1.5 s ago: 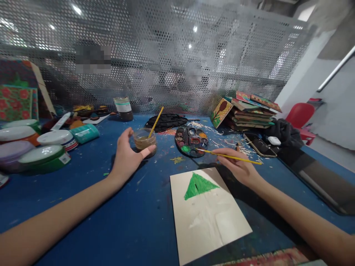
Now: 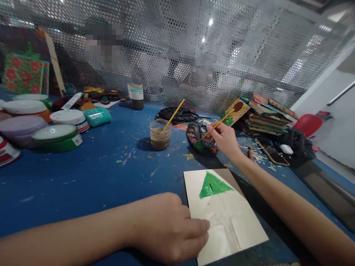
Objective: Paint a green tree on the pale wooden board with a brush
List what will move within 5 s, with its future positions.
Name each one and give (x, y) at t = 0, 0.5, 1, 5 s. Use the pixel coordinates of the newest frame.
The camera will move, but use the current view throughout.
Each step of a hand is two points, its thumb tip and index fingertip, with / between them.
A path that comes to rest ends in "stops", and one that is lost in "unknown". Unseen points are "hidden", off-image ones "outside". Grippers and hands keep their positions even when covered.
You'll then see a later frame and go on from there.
yellow-handled paintbrush: (216, 126) (216, 127) (217, 127) (263, 172)
right hand: (208, 127)/(208, 131) (209, 126)/(209, 131) (210, 127)/(211, 132) (243, 178)/(245, 188)

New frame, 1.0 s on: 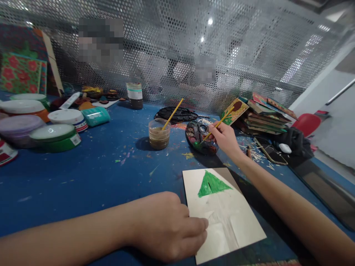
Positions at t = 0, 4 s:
yellow-handled paintbrush: (216, 126) (261, 170)
right hand: (209, 126)/(209, 132) (241, 177)/(243, 187)

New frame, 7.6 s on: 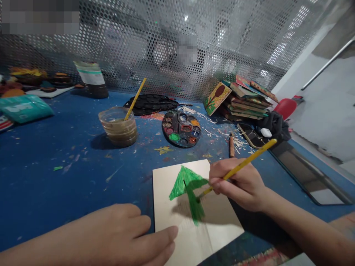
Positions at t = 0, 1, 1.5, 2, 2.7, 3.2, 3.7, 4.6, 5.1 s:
yellow-handled paintbrush: (236, 170) (241, 181) (244, 179) (235, 158) (210, 145) (199, 144) (205, 143) (205, 142) (210, 138)
right hand: (211, 184)/(214, 194) (214, 199)/(222, 209) (214, 196)/(224, 205) (209, 161)/(210, 164) (203, 145)/(198, 141) (197, 145)/(190, 141) (202, 143)/(195, 141) (202, 142)/(196, 141) (209, 137)/(204, 137)

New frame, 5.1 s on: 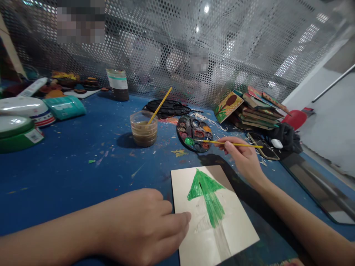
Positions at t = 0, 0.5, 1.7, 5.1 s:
yellow-handled paintbrush: (227, 143) (251, 182) (250, 192) (246, 170)
left hand: (177, 234)/(186, 232) (176, 246)/(172, 245) (167, 251)/(173, 245) (165, 250)/(178, 237)
right hand: (226, 142)/(220, 142) (243, 180)/(242, 190) (238, 194)/(237, 205) (236, 170)/(236, 182)

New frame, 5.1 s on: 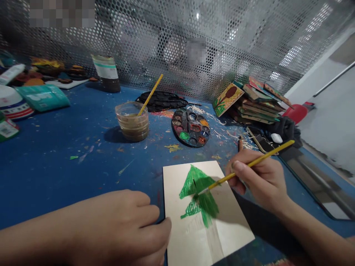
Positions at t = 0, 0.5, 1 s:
yellow-handled paintbrush: (243, 168) (244, 176) (237, 165)
right hand: (232, 168)/(232, 182) (233, 168)/(233, 183) (230, 160)/(230, 174)

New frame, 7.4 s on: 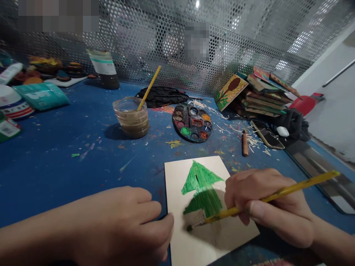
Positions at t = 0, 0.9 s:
yellow-handled paintbrush: (262, 202) (269, 205)
right hand: (245, 211)/(239, 221) (251, 221)/(245, 232)

